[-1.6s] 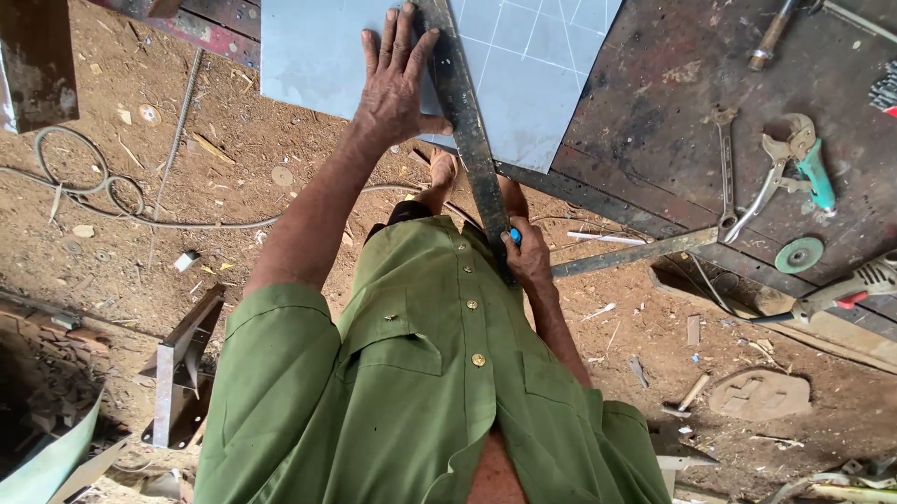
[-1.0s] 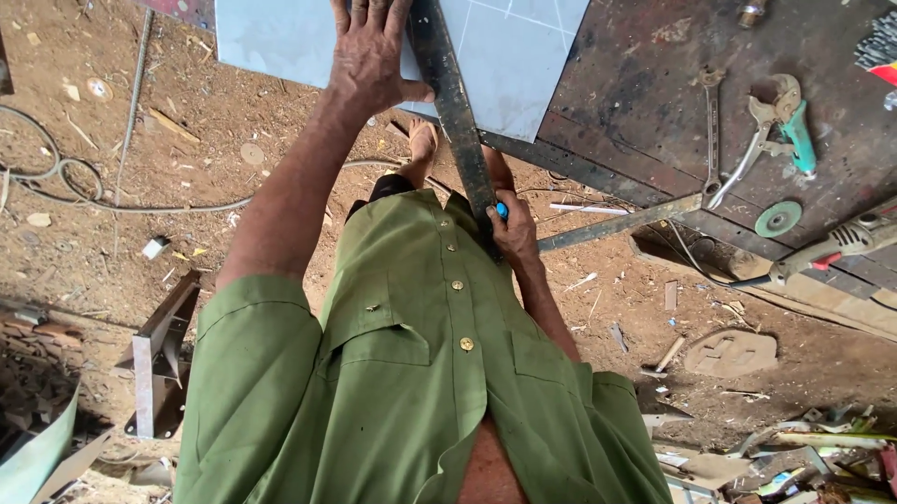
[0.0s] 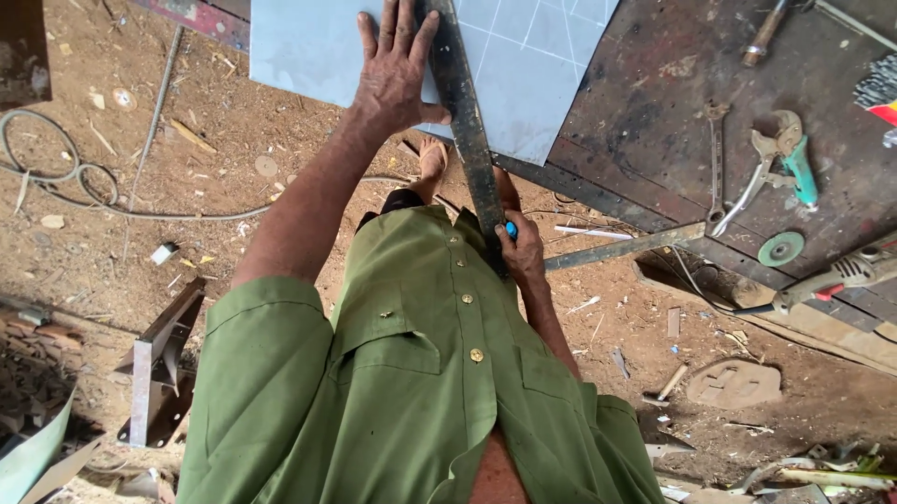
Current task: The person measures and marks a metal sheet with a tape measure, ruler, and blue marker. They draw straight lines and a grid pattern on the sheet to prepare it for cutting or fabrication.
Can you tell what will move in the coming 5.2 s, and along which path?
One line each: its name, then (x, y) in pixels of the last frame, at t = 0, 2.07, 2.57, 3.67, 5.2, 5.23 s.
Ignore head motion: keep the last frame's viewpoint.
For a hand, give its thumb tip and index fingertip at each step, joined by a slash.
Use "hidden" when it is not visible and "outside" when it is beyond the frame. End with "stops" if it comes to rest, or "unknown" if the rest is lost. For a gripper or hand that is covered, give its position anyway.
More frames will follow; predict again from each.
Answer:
dark steel L-shaped square ruler: (468, 123) (467, 146) (565, 175) (498, 114) (494, 129) (495, 128)
blue marker with white tip: (510, 230) (490, 236) (542, 267) (481, 190) stops
left hand: (448, 119)/(433, 13) (437, 111)/(422, 18) (355, 126)/(354, 127) (514, 57)/outside (487, 77)/(500, 18) (487, 77)/(506, 12)
right hand: (499, 227)/(505, 212) (481, 237)/(488, 234) (530, 263)/(536, 263) (475, 189)/(481, 186) stops

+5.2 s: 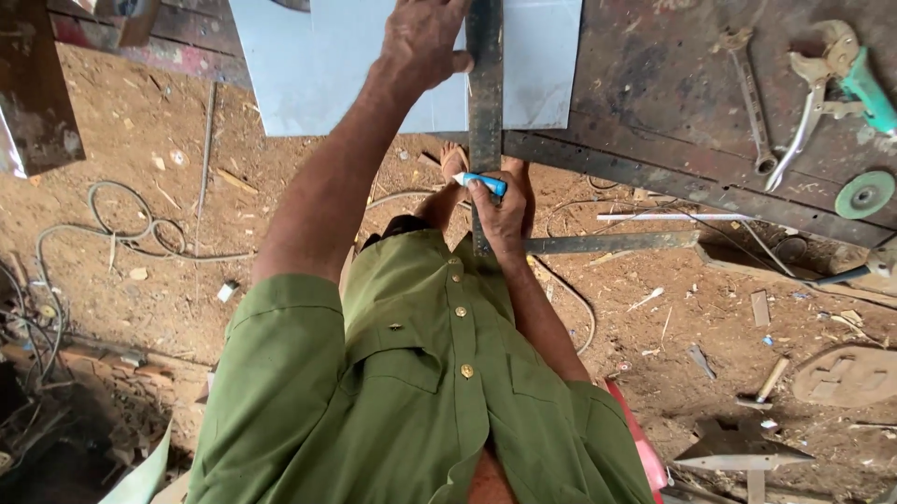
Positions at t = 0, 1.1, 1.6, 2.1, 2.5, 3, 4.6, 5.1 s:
dark steel L-shaped square ruler: (485, 112) (486, 113) (484, 114) (488, 99) (493, 85) (495, 77) (491, 109) (490, 113)
blue marker with white tip: (482, 182) (483, 182) (480, 182) (523, 191) (509, 177) stops
right hand: (476, 182)/(480, 182) (475, 181)/(481, 182) (473, 181)/(479, 182) (516, 187)/(521, 179) (484, 171)/(493, 166) (484, 165)/(488, 167) stops

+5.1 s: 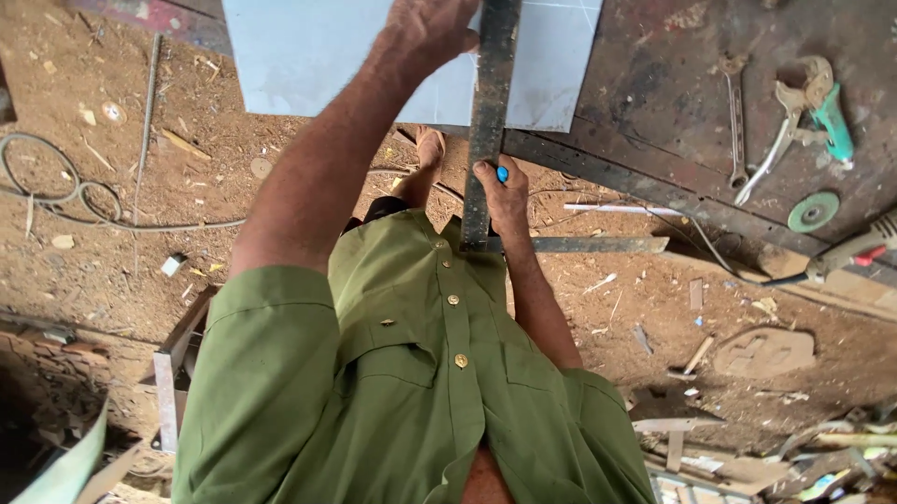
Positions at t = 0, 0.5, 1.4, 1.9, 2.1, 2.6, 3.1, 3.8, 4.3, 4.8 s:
dark steel L-shaped square ruler: (489, 109) (491, 97) (490, 104) (493, 89) (520, 62) (598, 90) (833, 8) (587, 59) (483, 90) (483, 89)
blue marker with white tip: (502, 174) (506, 181) (540, 28) (523, 205) (504, 203) (568, 238) (782, 148) (570, 157) (471, 181) (468, 177)
right hand: (477, 163)/(478, 165) (488, 171)/(487, 166) (530, 22)/(539, 25) (516, 210)/(522, 200) (504, 203)/(506, 198) (545, 237)/(563, 234) (759, 144)/(775, 144) (563, 154)/(571, 154) (461, 181)/(467, 178) (458, 180)/(465, 178)

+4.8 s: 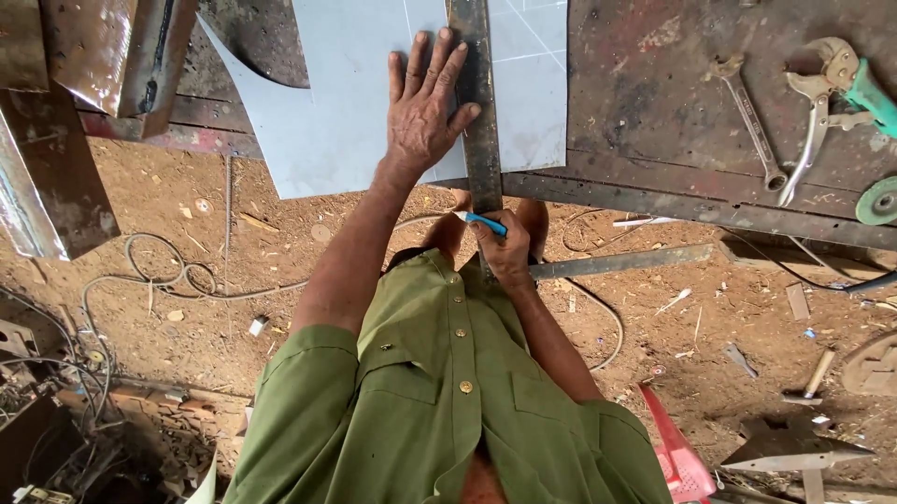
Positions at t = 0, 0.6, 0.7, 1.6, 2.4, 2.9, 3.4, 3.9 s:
dark steel L-shaped square ruler: (481, 140) (478, 145) (478, 146) (478, 155) (475, 136) (475, 144) (480, 152) (519, 142)
blue marker with white tip: (484, 221) (480, 223) (480, 223) (548, 173) (507, 72) (499, 66) (512, 219) (527, 261)
left hand: (482, 107)/(462, 49) (479, 109)/(459, 50) (482, 105)/(461, 50) (477, 118)/(457, 55) (462, 159)/(460, 46) (460, 157)/(459, 48) (465, 156)/(462, 53) (449, 195)/(443, 164)
right hand: (473, 225)/(481, 222) (470, 226)/(479, 223) (471, 226)/(480, 223) (537, 180)/(550, 166) (494, 75)/(506, 68) (487, 68)/(498, 62) (503, 220)/(513, 220) (513, 259)/(525, 255)

